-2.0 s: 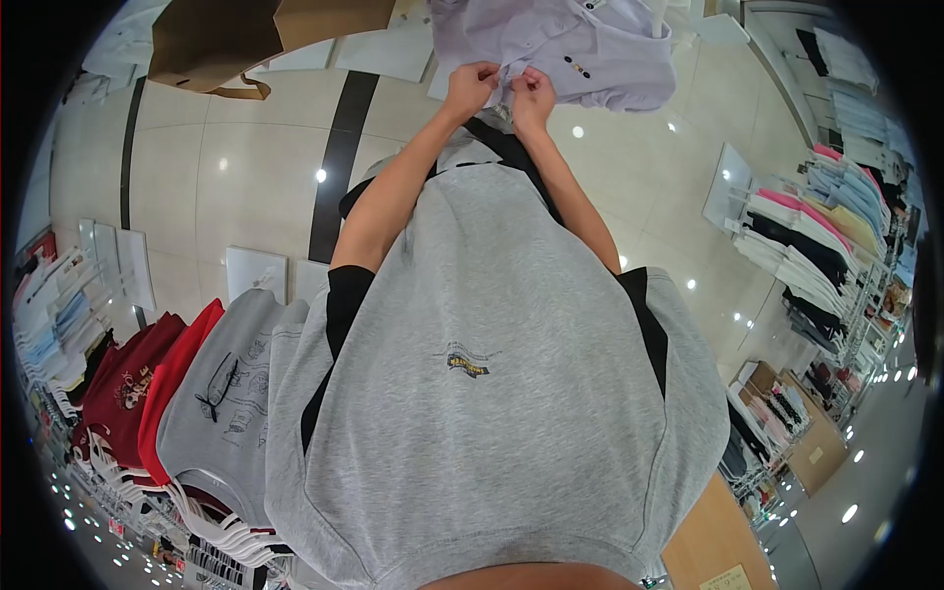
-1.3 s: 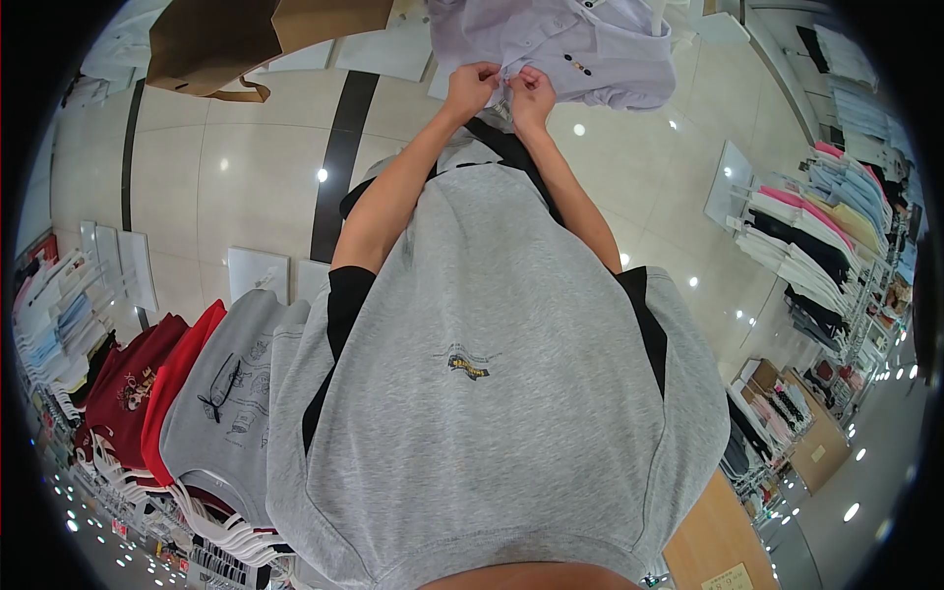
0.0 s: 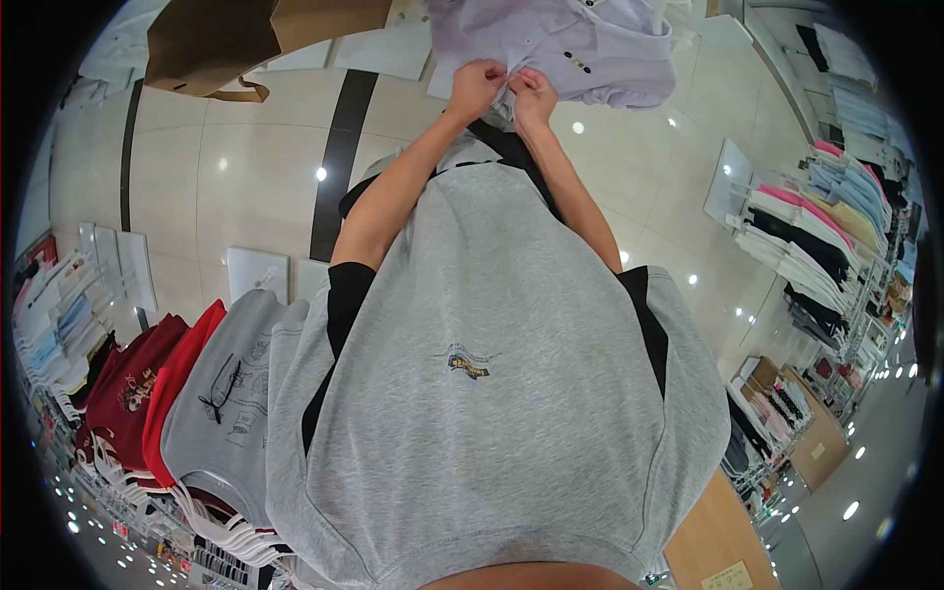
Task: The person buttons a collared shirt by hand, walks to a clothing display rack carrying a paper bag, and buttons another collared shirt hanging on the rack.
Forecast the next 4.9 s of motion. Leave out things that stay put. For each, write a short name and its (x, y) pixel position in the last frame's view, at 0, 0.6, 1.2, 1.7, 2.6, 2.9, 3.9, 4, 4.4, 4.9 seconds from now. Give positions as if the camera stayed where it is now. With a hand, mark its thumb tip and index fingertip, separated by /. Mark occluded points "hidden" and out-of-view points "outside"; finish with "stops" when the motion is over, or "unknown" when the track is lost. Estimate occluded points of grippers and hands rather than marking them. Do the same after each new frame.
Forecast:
right hand: (510, 76)/(517, 70) (512, 77)/(520, 71) (511, 77)/(524, 71) (514, 80)/(535, 69) (504, 93)/(510, 80) (502, 93)/(504, 85) (519, 78)/(524, 68) (524, 76)/(534, 66) (513, 73)/(518, 66) (513, 73)/(525, 65)

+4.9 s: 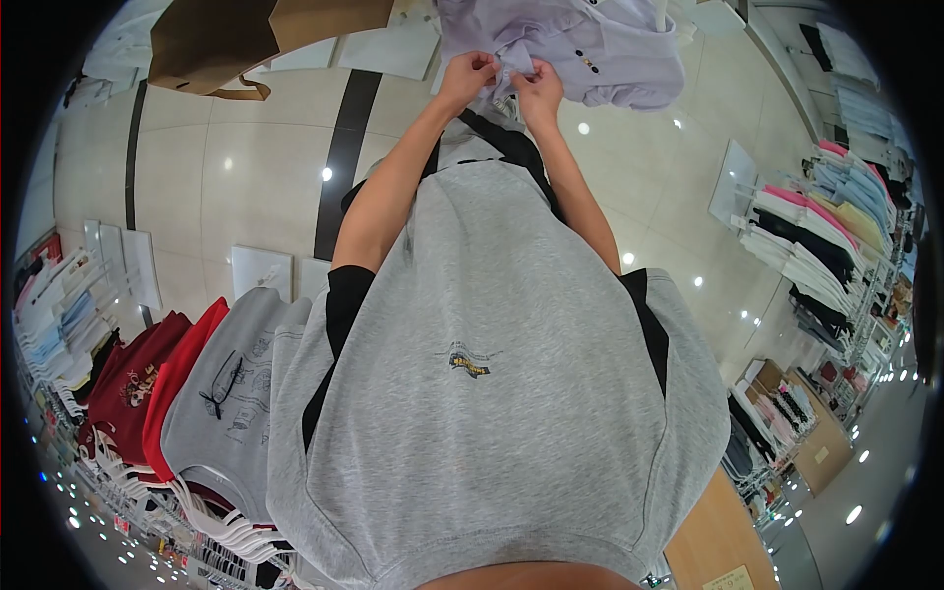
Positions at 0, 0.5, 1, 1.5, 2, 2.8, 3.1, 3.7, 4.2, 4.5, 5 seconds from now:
left hand: (499, 64)/(498, 65) (502, 66)/(500, 66) (506, 73)/(505, 64) (510, 74)/(509, 66) (509, 71)/(507, 63) (511, 79)/(513, 68) (509, 77)/(515, 68) (515, 84)/(517, 69) (514, 84)/(517, 75) (508, 78)/(503, 66) (496, 58)/(493, 55)
right hand: (512, 71)/(525, 63) (512, 71)/(525, 62) (513, 68)/(524, 62) (514, 70)/(525, 64) (511, 69)/(519, 64) (514, 73)/(521, 68) (515, 74)/(524, 69) (518, 76)/(530, 65) (521, 79)/(533, 66) (515, 76)/(528, 61) (493, 94)/(491, 82)

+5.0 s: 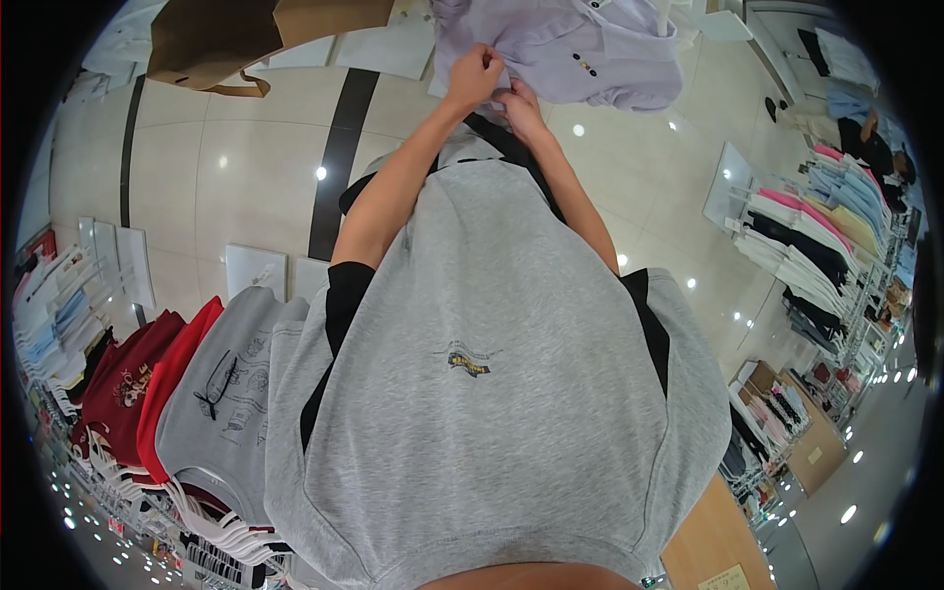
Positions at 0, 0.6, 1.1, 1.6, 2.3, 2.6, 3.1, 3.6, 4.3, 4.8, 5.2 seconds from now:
left hand: (497, 59)/(495, 56) (498, 47)/(504, 44) (486, 48)/(500, 49) (491, 48)/(507, 48) (494, 65)/(497, 54) (502, 57)/(508, 46) (491, 53)/(495, 37) (490, 70)/(491, 77) (498, 73)/(499, 74) stops
right hand: (493, 95)/(491, 83) (504, 81)/(489, 77) (514, 78)/(497, 66) (505, 74)/(487, 68) (523, 82)/(523, 72) (507, 84)/(505, 78) (507, 81)/(502, 79) (514, 75)/(508, 66) (518, 80)/(514, 70) (522, 82)/(528, 76) (513, 80)/(519, 74)

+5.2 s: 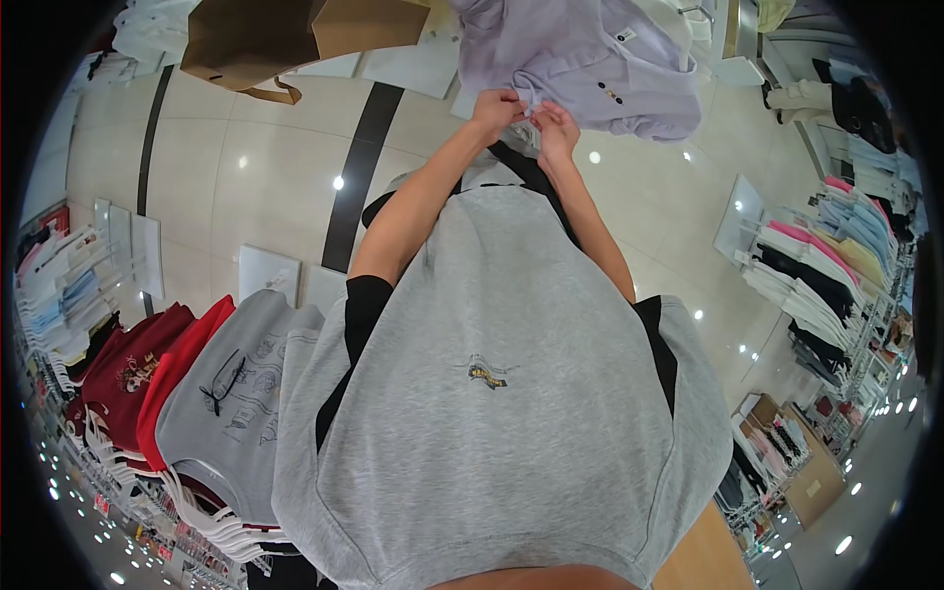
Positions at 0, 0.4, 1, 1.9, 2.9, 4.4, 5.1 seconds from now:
lavender collared shirt: (578, 66) (577, 67) (578, 67) (579, 64) (570, 53) (559, 53) (556, 58)
left hand: (525, 103)/(525, 102) (524, 105)/(523, 103) (527, 105)/(528, 101) (534, 103)/(530, 96) (530, 104)/(531, 101) (538, 91)/(534, 94) (536, 84)/(528, 89)

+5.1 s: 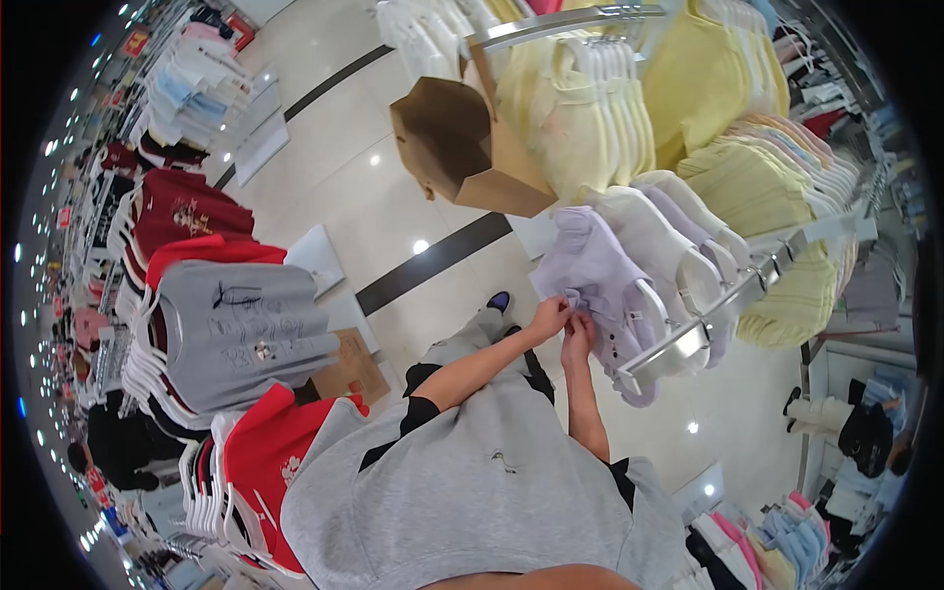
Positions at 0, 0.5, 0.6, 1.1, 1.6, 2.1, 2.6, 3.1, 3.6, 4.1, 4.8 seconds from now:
left hand: (572, 309)/(566, 309) (548, 305)/(546, 303) (527, 293)/(528, 293) (437, 256)/(438, 258) (521, 277)/(523, 288) (529, 281)/(528, 282) (520, 279)/(520, 275) stops
right hand: (575, 315)/(577, 312) (560, 311)/(563, 311) (568, 311)/(566, 308) (545, 315)/(550, 311) (528, 290)/(537, 291) (529, 294)/(538, 297) (526, 285)/(535, 286) stops

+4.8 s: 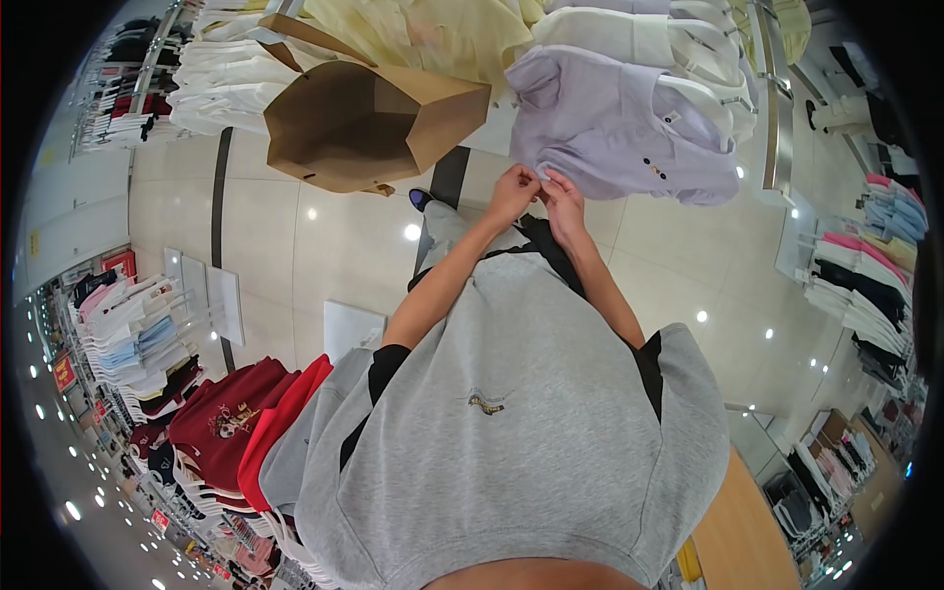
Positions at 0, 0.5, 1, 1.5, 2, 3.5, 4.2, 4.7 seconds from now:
lavender collared shirt: (615, 128) (614, 127) (627, 126) (627, 110) (629, 132) stops
brown paper bag: (370, 127) (370, 127) (370, 127) (370, 127) (370, 127) (199, 192) (135, 194) (113, 177)
left hand: (537, 181)/(536, 178) (499, 187)/(498, 185) (415, 220)/(417, 220) (396, 240)/(398, 239) (385, 259)/(388, 259) (178, 267)/(180, 265) (235, 303)/(239, 305) (117, 265)/(119, 263)
right hand: (547, 182)/(546, 171) (561, 187)/(562, 188) (605, 131)/(616, 129) (657, 114)/(663, 114) (372, 65)/(379, 36) (140, 188)/(142, 186) (102, 189)/(103, 185) (78, 172)/(80, 169)

